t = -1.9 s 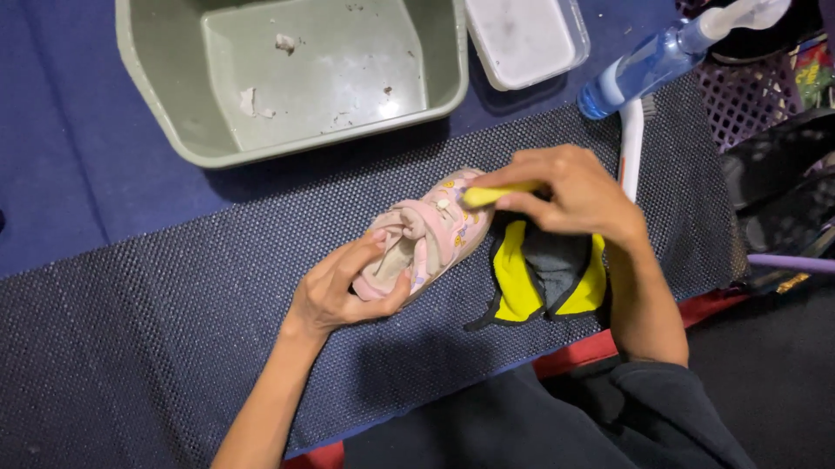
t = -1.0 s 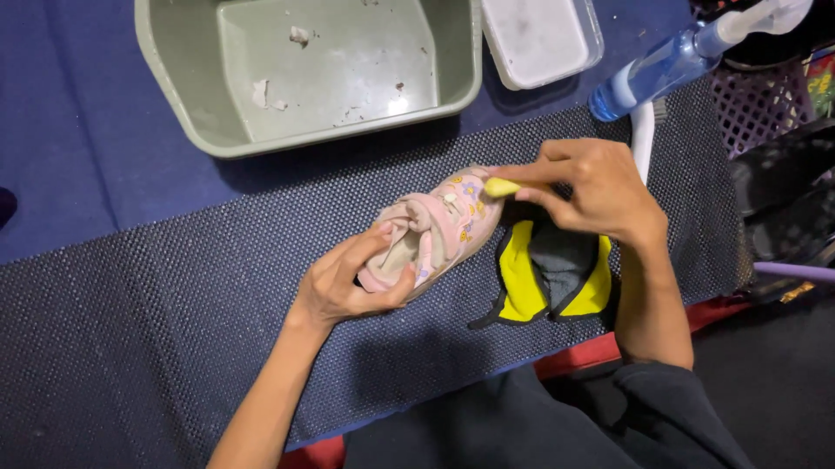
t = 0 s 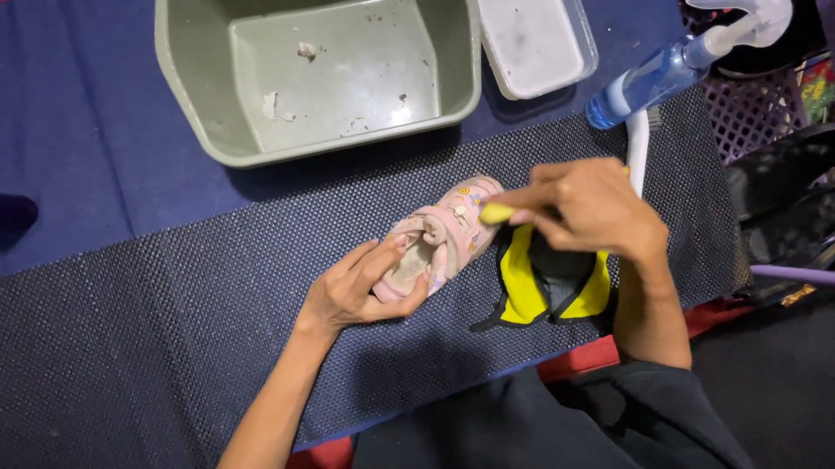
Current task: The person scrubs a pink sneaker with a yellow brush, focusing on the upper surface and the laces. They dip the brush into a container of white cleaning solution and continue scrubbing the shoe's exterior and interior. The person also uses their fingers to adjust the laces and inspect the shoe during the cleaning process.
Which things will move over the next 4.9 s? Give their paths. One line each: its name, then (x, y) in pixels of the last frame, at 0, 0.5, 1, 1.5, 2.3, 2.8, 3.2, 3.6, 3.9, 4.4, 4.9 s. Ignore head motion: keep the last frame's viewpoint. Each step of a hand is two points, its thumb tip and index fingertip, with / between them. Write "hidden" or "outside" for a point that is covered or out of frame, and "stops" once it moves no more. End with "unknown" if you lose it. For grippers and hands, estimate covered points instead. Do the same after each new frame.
pink sneaker: (437, 240) (427, 233) (425, 234) (424, 235) (422, 230) (422, 233) (417, 230) (420, 231) (422, 231) (421, 235) (435, 237)
yellow brush: (509, 211) (524, 198) (519, 211) (488, 232) (492, 209) (484, 221) (487, 205) (481, 211) (485, 199) (478, 213) (504, 196)
left hand: (424, 280)/(421, 281) (405, 302)/(400, 268) (408, 297)/(394, 264) (408, 298)/(395, 263) (409, 299)/(390, 256) (409, 302)/(390, 254) (409, 298)/(385, 253) (409, 300)/(390, 253) (409, 302)/(393, 260) (407, 303)/(397, 261) (421, 282)/(413, 273)
right hand: (510, 216)/(496, 205) (511, 221)/(500, 209) (492, 242)/(483, 239) (478, 247)/(462, 235) (481, 226)/(466, 210) (479, 234)/(462, 219) (479, 220)/(467, 202) (476, 214)/(466, 196) (472, 218)/(460, 199) (479, 214)/(463, 195) (491, 201)/(478, 187)

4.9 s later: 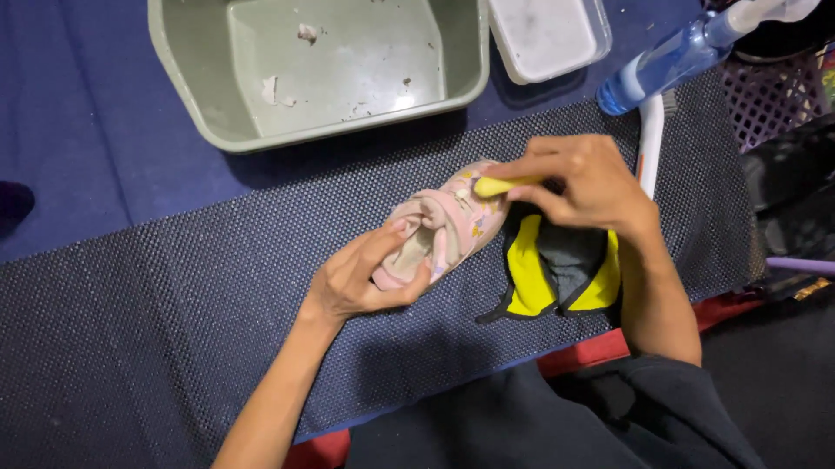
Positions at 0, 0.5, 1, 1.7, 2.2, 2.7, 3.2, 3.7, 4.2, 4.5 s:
yellow brush: (514, 184) (515, 195) (526, 168) (534, 164) (532, 182) (520, 190) (532, 181) (526, 206) (523, 211) (523, 187)
left hand: (427, 274)/(419, 264) (428, 264)/(421, 263) (420, 256)/(428, 269) (420, 296)/(424, 267) (413, 302)/(422, 266) (416, 299)/(421, 266) (423, 264)/(425, 269) (411, 299)/(417, 264) (419, 289)/(408, 256) (420, 288)/(406, 254)
right hand: (501, 189)/(487, 175) (505, 202)/(489, 191) (510, 182)/(493, 166) (525, 172)/(508, 155) (520, 185)/(504, 167) (512, 200)/(493, 184) (511, 193)/(491, 177) (518, 211)/(501, 194) (514, 219)/(501, 205) (515, 201)/(501, 184)

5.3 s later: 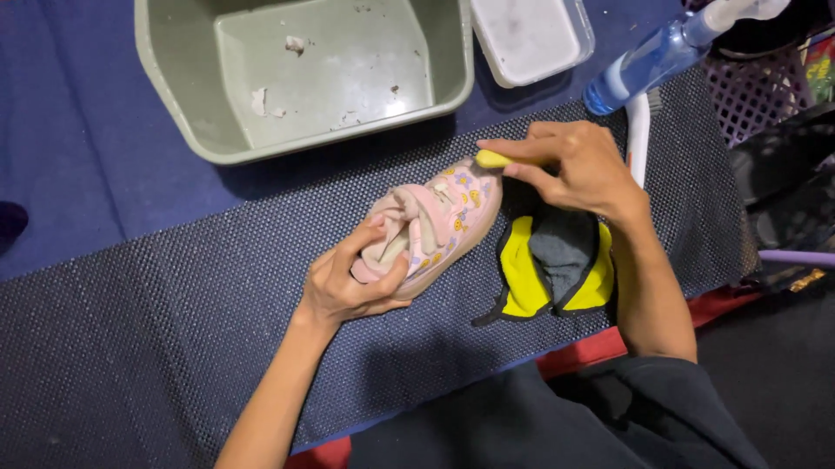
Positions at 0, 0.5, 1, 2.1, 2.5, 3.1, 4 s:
yellow brush: (506, 160) (532, 153) (527, 178) (527, 153) (525, 154) (518, 184) (481, 215)
left hand: (410, 301)/(405, 266) (413, 292)/(398, 258) (412, 290)/(387, 250) (412, 289)/(383, 248) (410, 289)/(382, 246) (409, 287)/(381, 243) (411, 284)/(377, 238)
right hand: (505, 163)/(485, 146) (513, 156)/(493, 135) (522, 178)/(503, 159) (515, 183)/(501, 173) (519, 173)/(503, 157) (495, 205)/(478, 199) (479, 226)/(453, 244)

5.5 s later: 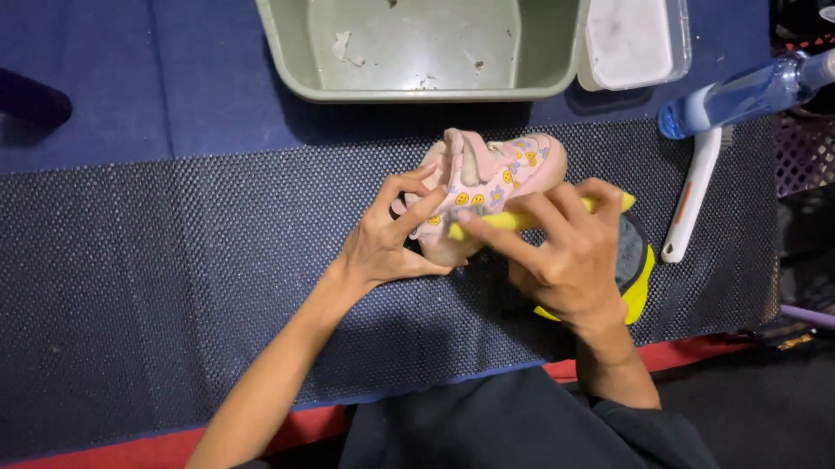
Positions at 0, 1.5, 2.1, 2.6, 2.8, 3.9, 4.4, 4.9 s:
pink sneaker: (480, 190) (500, 199) (498, 212) (491, 215) (489, 214) (506, 201) stops
yellow brush: (535, 218) (536, 234) (558, 198) (537, 204) (533, 206) (557, 219) (566, 212) (564, 204)
left hand: (461, 261)/(445, 192) (472, 269)/(450, 212) (474, 271)/(461, 227) (476, 270)/(467, 239) (476, 269)/(467, 237) (474, 270)/(458, 221) (478, 270)/(460, 219) (479, 278)/(464, 225)
right hand: (487, 227)/(462, 229) (518, 240)/(485, 224) (552, 223)/(511, 194) (538, 194)/(506, 177) (544, 198)/(505, 183) (555, 229)/(520, 223) (556, 225)/(532, 221) (555, 209)/(546, 182)

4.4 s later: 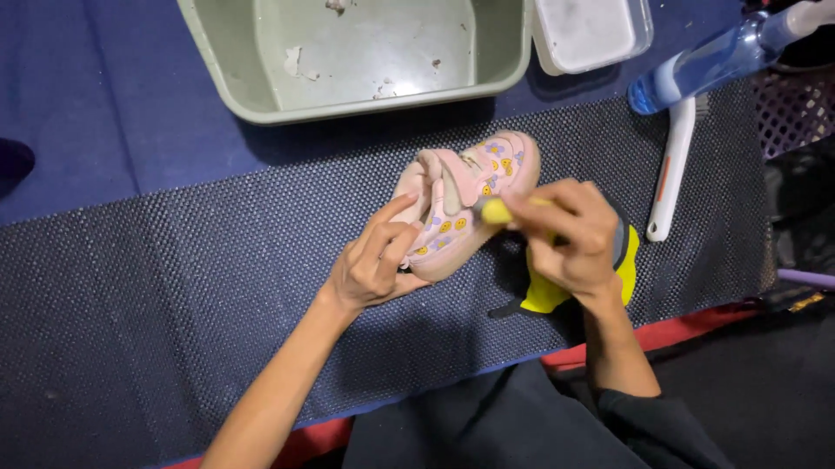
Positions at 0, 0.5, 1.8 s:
yellow brush: (527, 208) (523, 201) (545, 168)
left hand: (445, 276)/(420, 227) (446, 284)/(424, 233) (445, 265)/(441, 254)
right hand: (520, 223)/(494, 222) (516, 207)/(502, 182) (535, 178)/(519, 145)

